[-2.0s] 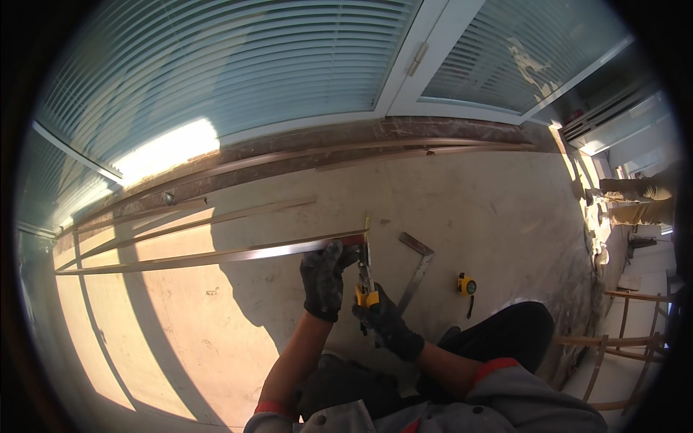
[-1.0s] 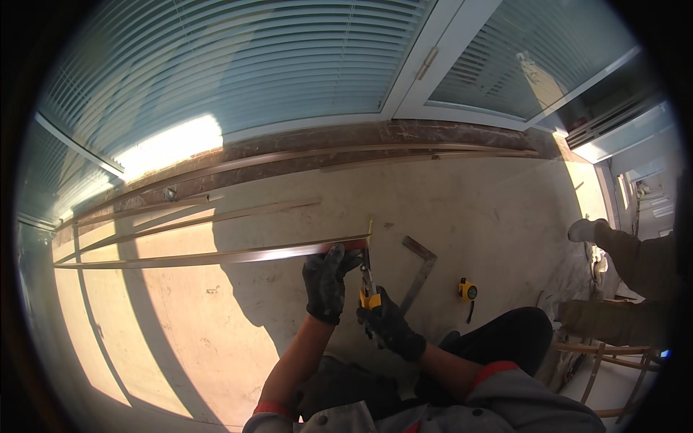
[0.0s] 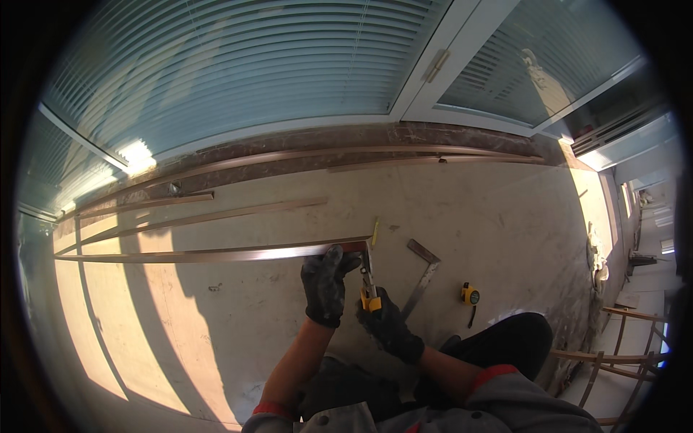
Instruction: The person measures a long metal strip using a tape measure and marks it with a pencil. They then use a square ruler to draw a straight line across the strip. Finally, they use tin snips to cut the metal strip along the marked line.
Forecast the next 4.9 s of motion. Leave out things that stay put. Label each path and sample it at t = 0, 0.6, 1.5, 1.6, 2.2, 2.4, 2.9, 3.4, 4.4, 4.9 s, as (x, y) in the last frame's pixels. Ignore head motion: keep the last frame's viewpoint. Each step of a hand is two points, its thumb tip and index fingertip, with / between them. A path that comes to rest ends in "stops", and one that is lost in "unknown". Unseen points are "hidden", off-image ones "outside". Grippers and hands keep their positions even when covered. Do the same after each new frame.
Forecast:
long copper-coloured metal strip: (232, 254) (233, 253) (234, 252) (233, 252) (194, 274) (207, 276) (238, 276) (241, 276) (215, 290) (242, 278)
yellow-handled tin snips: (370, 299) (371, 299) (369, 297) (369, 297) (367, 301) (367, 300) (365, 294) (365, 294) (356, 285) (376, 297)
left hand: (333, 248)/(339, 243) (335, 249)/(339, 243) (331, 249)/(330, 238) (328, 248)/(328, 237) (284, 280)/(285, 262) (295, 285)/(295, 267) (324, 282)/(329, 270) (326, 278)/(329, 270) (293, 297)/(298, 288) (337, 281)/(340, 274)
right hand: (359, 311)/(364, 295) (358, 309)/(363, 297) (351, 306)/(360, 297) (351, 306)/(360, 298) (364, 311)/(369, 307) (366, 302)/(370, 295) (366, 270)/(364, 278) (365, 273)/(362, 272) (354, 293)/(352, 299) (417, 277)/(435, 271)

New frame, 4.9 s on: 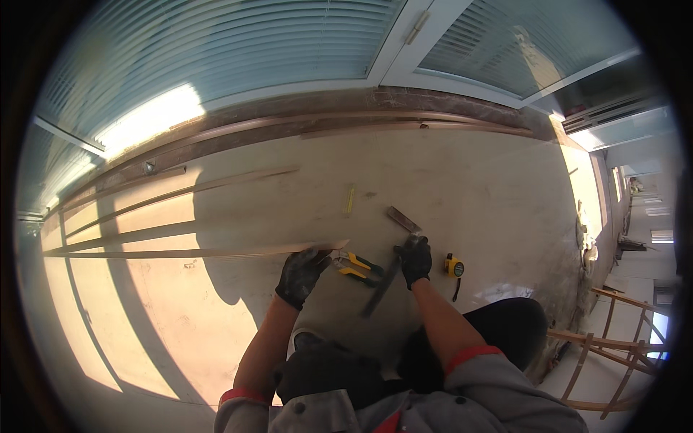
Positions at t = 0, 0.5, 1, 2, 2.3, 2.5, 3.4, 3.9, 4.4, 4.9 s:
long copper-coloured metal strip: (214, 252) (213, 248) (223, 237) (288, 235) (302, 223) (313, 221) (339, 199) (349, 203) (357, 198) (349, 194)
steel try square with brown handle: (402, 254) (383, 254) (373, 245) (416, 236) (439, 224) (456, 236) (470, 210) (470, 210) (466, 204) (451, 205)
left hand: (312, 252)/(315, 244) (318, 251)/(325, 241) (320, 252)/(328, 249) (362, 198)/(365, 187) (399, 168)/(392, 168) (427, 180)/(427, 168) (467, 145)/(453, 131) (466, 138)/(460, 133) (461, 136)/(460, 132) (440, 130)/(445, 132)
right hand: (398, 248)/(418, 242) (391, 243)/(381, 239) (372, 234)/(366, 228) (424, 218)/(416, 203) (429, 207)/(419, 210) (438, 203)/(429, 205) (474, 177)/(461, 168) (479, 177)/(467, 167) (480, 171)/(465, 161) (470, 172)/(460, 164)

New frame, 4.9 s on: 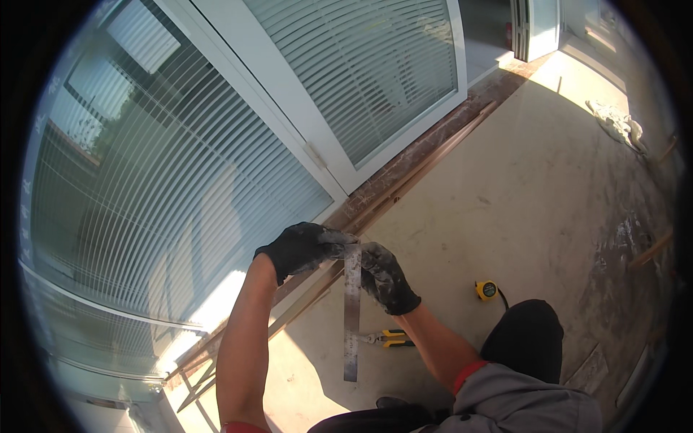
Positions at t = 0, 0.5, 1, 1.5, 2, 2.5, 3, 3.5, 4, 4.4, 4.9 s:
steel try square with brown handle: (352, 288) (351, 293) (350, 294) (357, 292) (356, 295) (357, 295) (356, 295) (353, 296) (356, 297) (356, 303) (354, 303)
left hand: (328, 248)/(340, 240) (331, 248)/(346, 242) (328, 249)/(339, 246) (331, 254)/(345, 244) (333, 253)/(346, 243) (335, 253)/(344, 245) (338, 254)/(347, 247) (343, 257)/(349, 245) (355, 258)/(357, 251) (354, 261)/(358, 256) (345, 262)/(348, 253)
right hand: (362, 255)/(354, 255) (361, 260)/(355, 261) (362, 261)/(358, 262) (365, 261)/(360, 261) (365, 260)/(360, 262) (365, 261)/(360, 264) (365, 262)/(359, 264) (364, 262)/(359, 267) (366, 263)/(362, 263) (363, 264)/(358, 263) (359, 266)/(350, 272)

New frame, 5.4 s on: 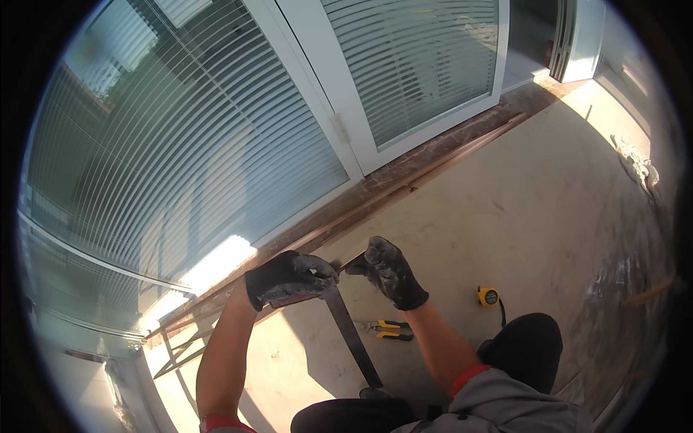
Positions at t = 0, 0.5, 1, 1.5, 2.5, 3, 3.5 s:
long copper-coloured metal strip: (266, 311) (250, 308) (301, 284) (357, 279) (377, 242) (387, 257) (389, 265)
steel try square with brown handle: (343, 319) (341, 280) (404, 255) (420, 151) (435, 216) (454, 232) (463, 241)
left hand: (323, 285)/(333, 274) (328, 271)/(328, 261) (394, 235)/(391, 229) (344, 170)/(350, 162) (440, 157)/(442, 156) (460, 186)/(459, 185) (470, 188)/(465, 189)
right hand: (368, 248)/(363, 252) (342, 283)/(344, 273) (408, 216)/(401, 219) (448, 224)/(431, 219) (445, 195)/(430, 196) (459, 214)/(431, 213) (462, 217)/(434, 215)

